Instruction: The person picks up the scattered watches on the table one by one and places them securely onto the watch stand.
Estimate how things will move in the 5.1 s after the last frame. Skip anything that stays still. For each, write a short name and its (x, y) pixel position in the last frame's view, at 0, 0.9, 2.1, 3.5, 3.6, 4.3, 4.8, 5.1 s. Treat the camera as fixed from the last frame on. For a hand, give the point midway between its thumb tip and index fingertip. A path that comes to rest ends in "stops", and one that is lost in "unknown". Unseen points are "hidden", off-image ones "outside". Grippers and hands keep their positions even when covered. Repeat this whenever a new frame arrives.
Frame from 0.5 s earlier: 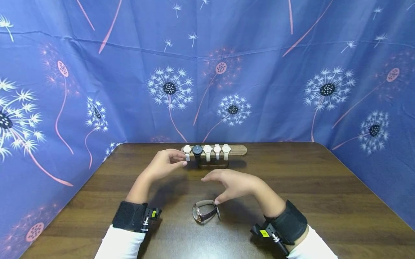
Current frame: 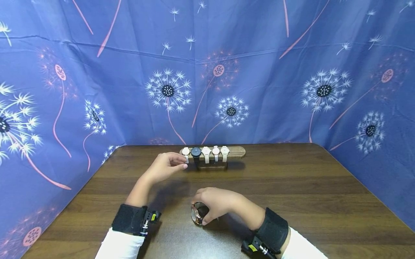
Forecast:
white-faced watch with dark strap: (199, 214) (202, 197) (226, 161) (246, 150) (246, 150) (243, 151) (241, 151) (238, 151)
left hand: (190, 165) (190, 166) (183, 158) (182, 152) stops
right hand: (201, 216) (206, 200) (231, 163) (251, 151) (250, 152) (248, 154) (245, 154) (241, 154)

